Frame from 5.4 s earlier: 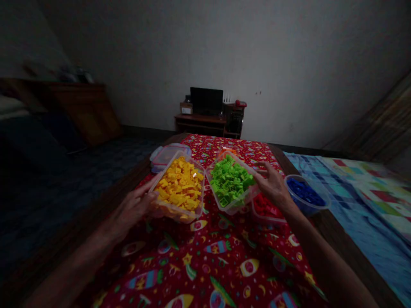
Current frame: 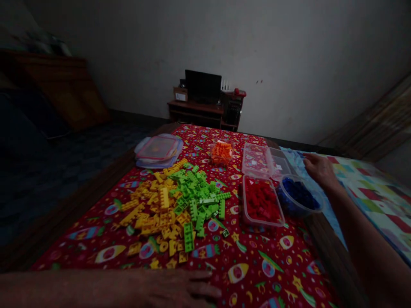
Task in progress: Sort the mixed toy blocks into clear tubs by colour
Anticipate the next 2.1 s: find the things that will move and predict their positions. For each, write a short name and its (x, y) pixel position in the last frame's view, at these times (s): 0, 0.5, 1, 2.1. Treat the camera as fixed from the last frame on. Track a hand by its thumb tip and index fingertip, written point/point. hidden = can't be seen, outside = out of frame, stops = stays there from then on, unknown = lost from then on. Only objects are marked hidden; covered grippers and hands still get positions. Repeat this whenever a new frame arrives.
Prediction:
bunch of yellow blocks: (156, 208) (156, 208) (152, 195) (170, 209)
bunch of red blocks: (261, 202) (261, 202) hidden (253, 204)
left hand: outside outside (195, 230)/(205, 229) (156, 178)/(164, 170)
right hand: (306, 159)/(302, 155) (296, 169)/(291, 163) unknown

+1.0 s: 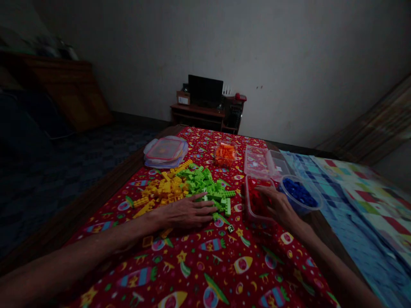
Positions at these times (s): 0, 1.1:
bunch of yellow blocks: (164, 192) (177, 206)
left hand: (202, 224)/(212, 224) (166, 176)/(171, 169)

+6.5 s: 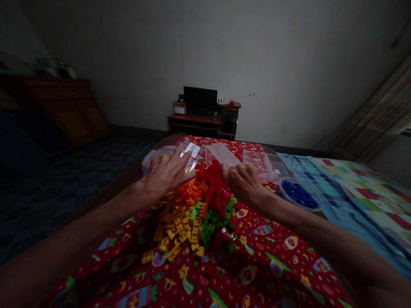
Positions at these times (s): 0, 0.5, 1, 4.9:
clear rectangular tub: (223, 160) (223, 156) (231, 157) (265, 199)
small clear square tub: (188, 157) (187, 155) hidden (235, 159)
bunch of red blocks: (215, 186) (229, 201) stops
right hand: (234, 173)/(226, 168) (231, 174)/(222, 167) (243, 169)/(232, 163) (283, 171)/(280, 170)

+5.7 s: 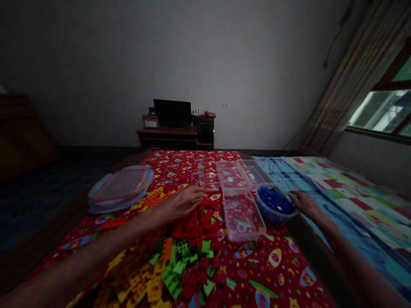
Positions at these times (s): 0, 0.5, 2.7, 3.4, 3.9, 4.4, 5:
round clear tub: (275, 204) (274, 205) (274, 205) (286, 187) (202, 187) (187, 183) (188, 183)
bunch of blue blocks: (275, 201) (274, 202) (274, 202) (286, 183) (202, 188) (182, 219) (187, 227)
left hand: (199, 201)/(207, 197) (202, 203)/(210, 202) (192, 190)/(200, 181) (146, 202)/(156, 189) (158, 204)/(163, 186) (183, 209)/(185, 188) (178, 221)/(181, 209)
right hand: (289, 193)/(285, 191) (250, 182)/(246, 180) (267, 178)/(265, 176) (307, 189)/(302, 185) (220, 175)/(215, 166) (180, 193)/(165, 182) (177, 187)/(173, 179)

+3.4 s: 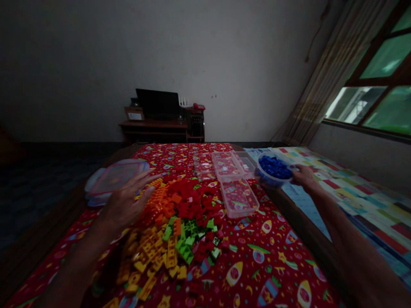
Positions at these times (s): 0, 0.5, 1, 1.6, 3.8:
round clear tub: (274, 170) (204, 173) (190, 169) (191, 169) (172, 172)
bunch of blue blocks: (274, 167) (204, 174) (188, 201) (191, 209) (196, 218)
left hand: (155, 187)/(161, 177) (165, 190)/(166, 174) (188, 194)/(188, 175) (183, 204)/(185, 194) (186, 197)/(195, 188)
right hand: (291, 171)/(287, 168) (220, 162)/(214, 154) (186, 178)/(170, 170) (183, 173)/(177, 167) (182, 186)/(157, 177)

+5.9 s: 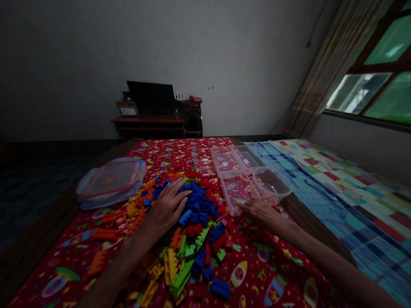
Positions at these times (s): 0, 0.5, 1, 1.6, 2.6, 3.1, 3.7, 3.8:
right hand: (247, 214)/(239, 211) (249, 209)/(242, 203) (259, 196)/(258, 197) (233, 166)/(240, 169) unknown

